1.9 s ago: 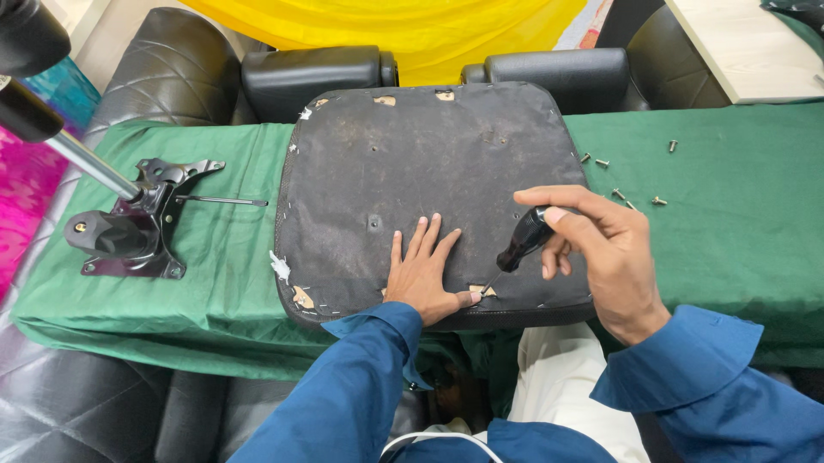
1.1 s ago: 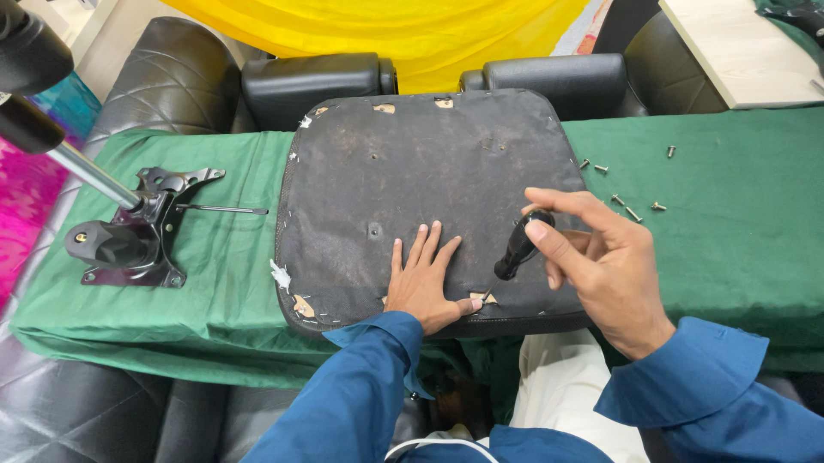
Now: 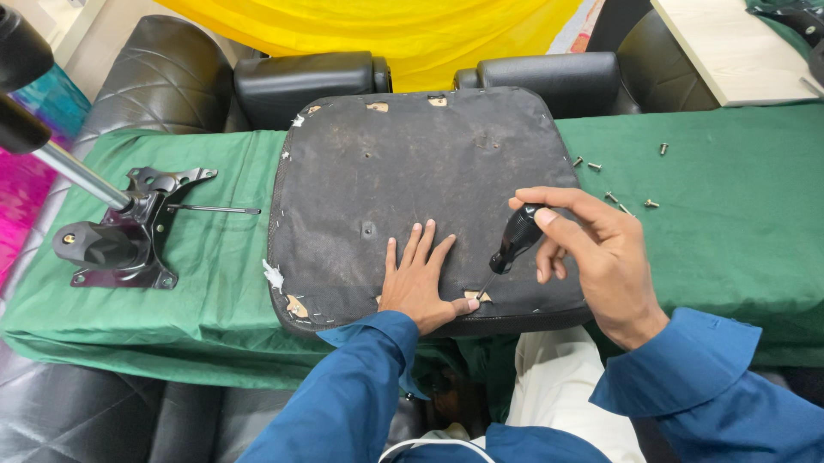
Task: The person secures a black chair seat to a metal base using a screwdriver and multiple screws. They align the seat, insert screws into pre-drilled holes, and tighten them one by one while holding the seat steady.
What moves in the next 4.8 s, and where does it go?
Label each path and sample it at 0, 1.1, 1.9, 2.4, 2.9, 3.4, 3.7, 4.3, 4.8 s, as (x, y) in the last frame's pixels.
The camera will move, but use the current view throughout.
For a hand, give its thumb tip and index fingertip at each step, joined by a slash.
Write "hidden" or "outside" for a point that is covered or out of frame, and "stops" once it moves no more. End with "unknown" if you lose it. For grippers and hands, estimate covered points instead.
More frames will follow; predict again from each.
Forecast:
right hand: (542, 221)/(523, 203) (539, 219)/(519, 204) (532, 221)/(522, 198) (535, 222)/(523, 201) (540, 217)/(528, 194) (532, 221)/(522, 200) (524, 224)/(520, 206) (530, 218)/(523, 196) (526, 217)/(522, 195)

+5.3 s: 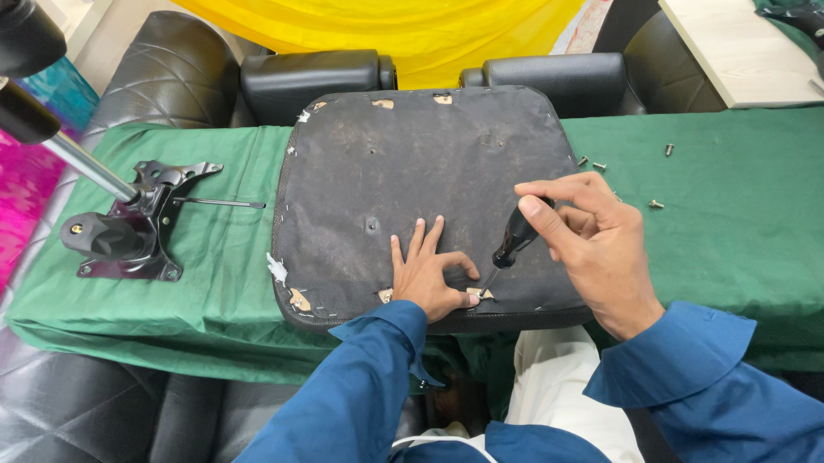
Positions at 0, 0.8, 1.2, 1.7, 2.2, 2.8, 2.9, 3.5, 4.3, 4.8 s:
left hand: (475, 306)/(474, 275) (480, 310)/(476, 294) (484, 309)/(477, 291) (488, 308)/(477, 290) (487, 314)/(474, 296) (488, 314)/(477, 296) (489, 314)/(477, 296) (490, 312)/(477, 295) (491, 312)/(478, 295) (484, 314)/(464, 230)

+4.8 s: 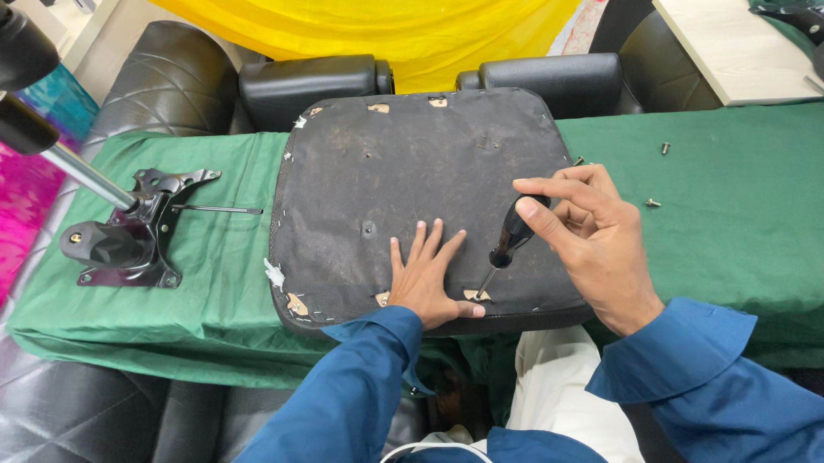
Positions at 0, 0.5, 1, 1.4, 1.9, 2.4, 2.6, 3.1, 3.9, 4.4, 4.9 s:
left hand: (483, 317)/(461, 233) (434, 278)/(416, 233) (433, 275)/(415, 232) (472, 309)/(460, 267) (489, 315)/(483, 299) stops
right hand: (524, 211)/(522, 185) (528, 215)/(527, 195) (526, 218)/(525, 193) (534, 216)/(525, 185) (538, 213)/(529, 193) (530, 216)/(522, 200) (531, 217)/(520, 195) (542, 212)/(523, 193) (536, 209)/(522, 184) (531, 208)/(518, 193) (522, 213)/(519, 196)

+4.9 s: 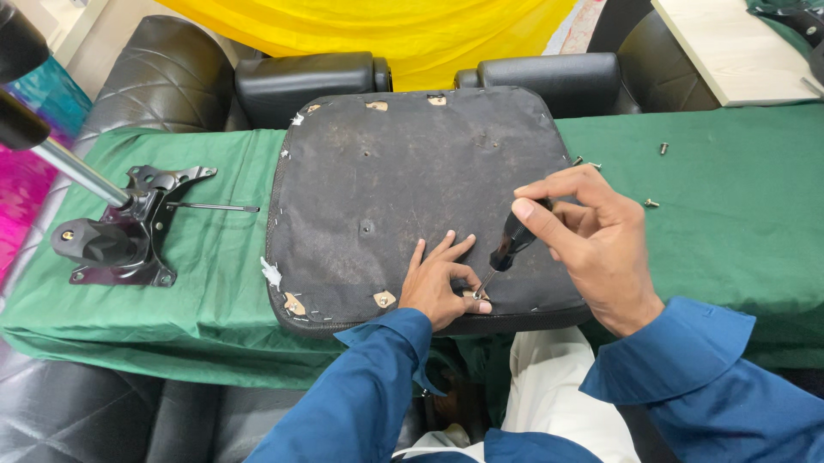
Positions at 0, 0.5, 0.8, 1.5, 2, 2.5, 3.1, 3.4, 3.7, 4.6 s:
black-handled screwdriver: (509, 250) (504, 246) (516, 246) (510, 240) (510, 240) (508, 244) (511, 250) (512, 245) (509, 242) (524, 195)
right hand: (524, 212)/(521, 195) (523, 214)/(522, 189) (544, 211)/(538, 193) (534, 208)/(531, 184) (540, 209)/(530, 183) (536, 206)/(526, 191) (526, 215)/(523, 193) (542, 219)/(526, 194) (527, 221)/(528, 186) (566, 218)/(571, 210)

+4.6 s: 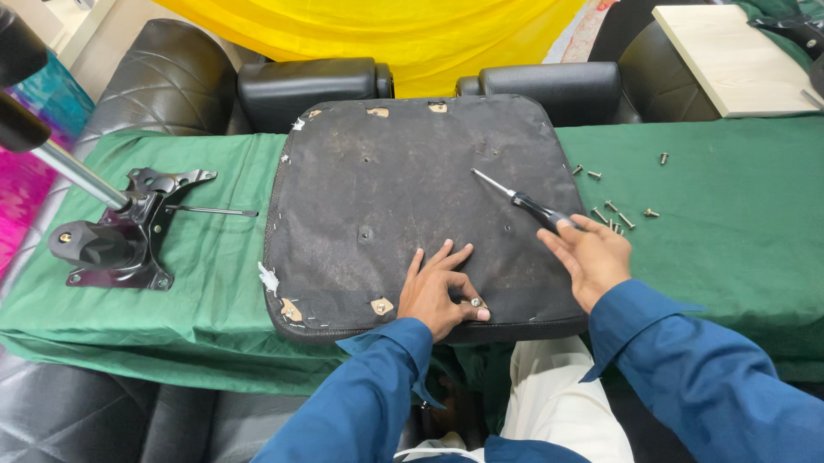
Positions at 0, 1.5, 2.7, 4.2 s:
left hand: (488, 320)/(476, 307) (434, 284)/(414, 241) stops
right hand: (566, 226)/(571, 218) (470, 309)/(477, 296) (475, 309)/(471, 301) (478, 306)/(473, 301)

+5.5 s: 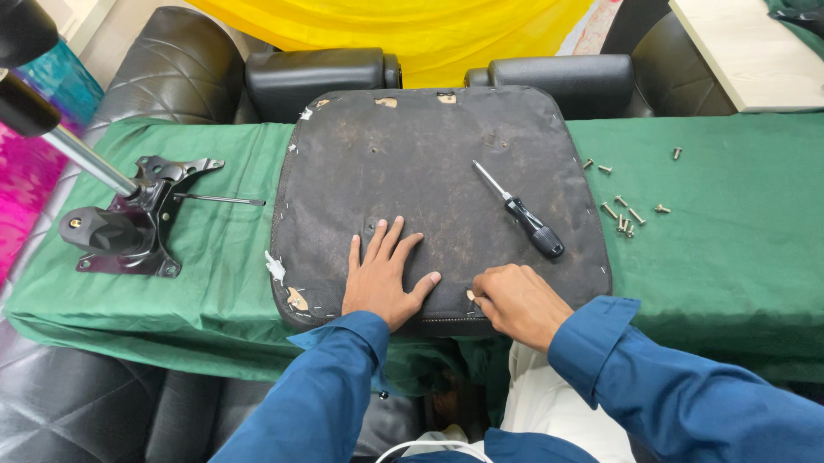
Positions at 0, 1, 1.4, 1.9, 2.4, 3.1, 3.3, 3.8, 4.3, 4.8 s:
black-handled screwdriver: (520, 212) (520, 212) (520, 212) (520, 212) (507, 203) (521, 215) (513, 218) (417, 272) (387, 283) (370, 270)
left hand: (437, 277)/(417, 234) (435, 273)/(416, 231) (436, 274)/(416, 232) (436, 273)/(417, 232) (437, 276)/(416, 233) (416, 273)/(405, 231) (386, 271)/(357, 228) (381, 302)/(339, 237) (382, 304)/(340, 239) (377, 304)/(351, 248)
right hand: (480, 299)/(479, 296) (633, 229)/(636, 220) (609, 245)/(632, 229) (539, 218)/(553, 195) (518, 228)/(528, 205) (513, 202)/(544, 156) (506, 205)/(536, 168) (419, 258)/(436, 215) (384, 283)/(391, 240) (372, 254)/(363, 207)

